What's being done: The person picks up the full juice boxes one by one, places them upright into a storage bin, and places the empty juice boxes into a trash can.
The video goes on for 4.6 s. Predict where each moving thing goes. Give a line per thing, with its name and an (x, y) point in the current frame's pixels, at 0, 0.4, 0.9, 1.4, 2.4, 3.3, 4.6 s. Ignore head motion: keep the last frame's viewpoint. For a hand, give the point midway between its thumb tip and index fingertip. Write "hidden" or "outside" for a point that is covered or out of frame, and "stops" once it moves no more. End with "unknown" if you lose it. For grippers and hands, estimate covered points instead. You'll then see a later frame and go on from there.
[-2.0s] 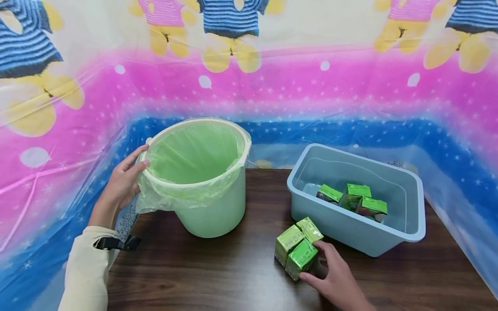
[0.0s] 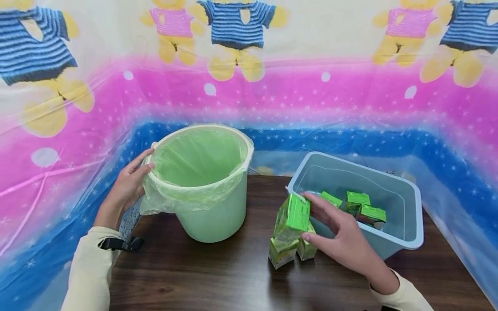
bright green juice box with straw: (292, 218) (276, 176) (252, 132) (213, 128) hidden hidden hidden
right hand: (295, 210) (285, 172) (262, 126) (222, 118) (224, 121) (303, 151) (304, 230)

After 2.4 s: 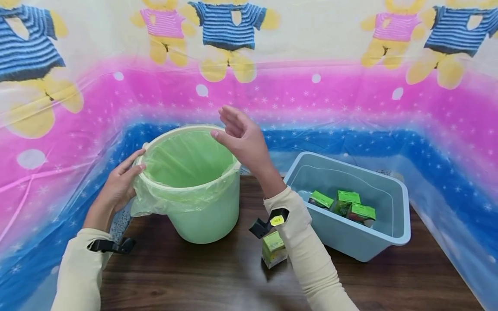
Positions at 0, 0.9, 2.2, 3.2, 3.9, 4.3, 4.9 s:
light green and yellow juice box: (296, 235) (296, 235) (299, 237) (300, 237) (303, 228) (305, 228) (304, 204)
right hand: (215, 121) (293, 151) (296, 229) (296, 230) (299, 224) (302, 221) (304, 201)

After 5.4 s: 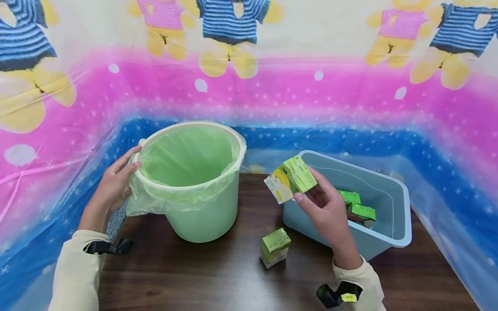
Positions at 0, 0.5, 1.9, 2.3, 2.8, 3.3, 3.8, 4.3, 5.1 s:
light green and yellow juice box: (290, 180) (279, 166) (206, 128) (205, 134) (213, 174) hidden hidden hidden hidden
right hand: (293, 178) (284, 166) (207, 121) (204, 126) (210, 128) (223, 122) (251, 129) (268, 169) (271, 226)

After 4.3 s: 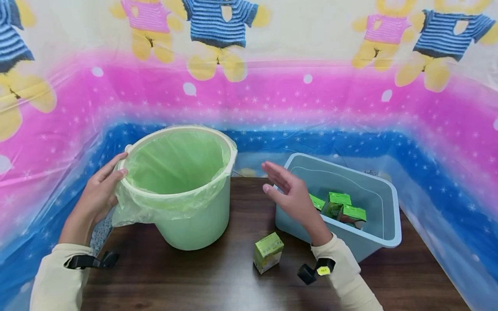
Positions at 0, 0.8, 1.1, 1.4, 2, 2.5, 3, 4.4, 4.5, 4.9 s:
light green and yellow juice box: (268, 253) (268, 253) (267, 253) (268, 253) (267, 254) (267, 253) (267, 253) (264, 243) (264, 240) (261, 229)
right hand: (259, 173) (264, 231) (263, 234) (264, 234) (263, 233) (263, 233) (265, 234) (263, 228) (263, 225) (261, 211)

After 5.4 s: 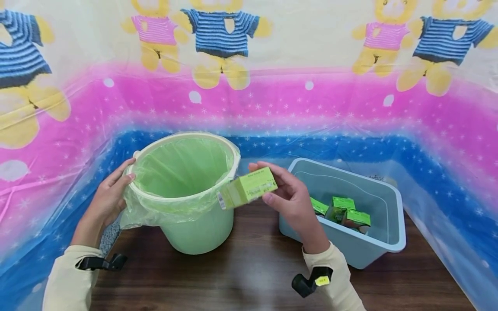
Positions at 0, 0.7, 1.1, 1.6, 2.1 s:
light green and yellow juice box: (247, 188) (217, 142) (204, 132) (197, 141) (190, 146)
right hand: (255, 177) (229, 133) (211, 121) (197, 125) (190, 131)

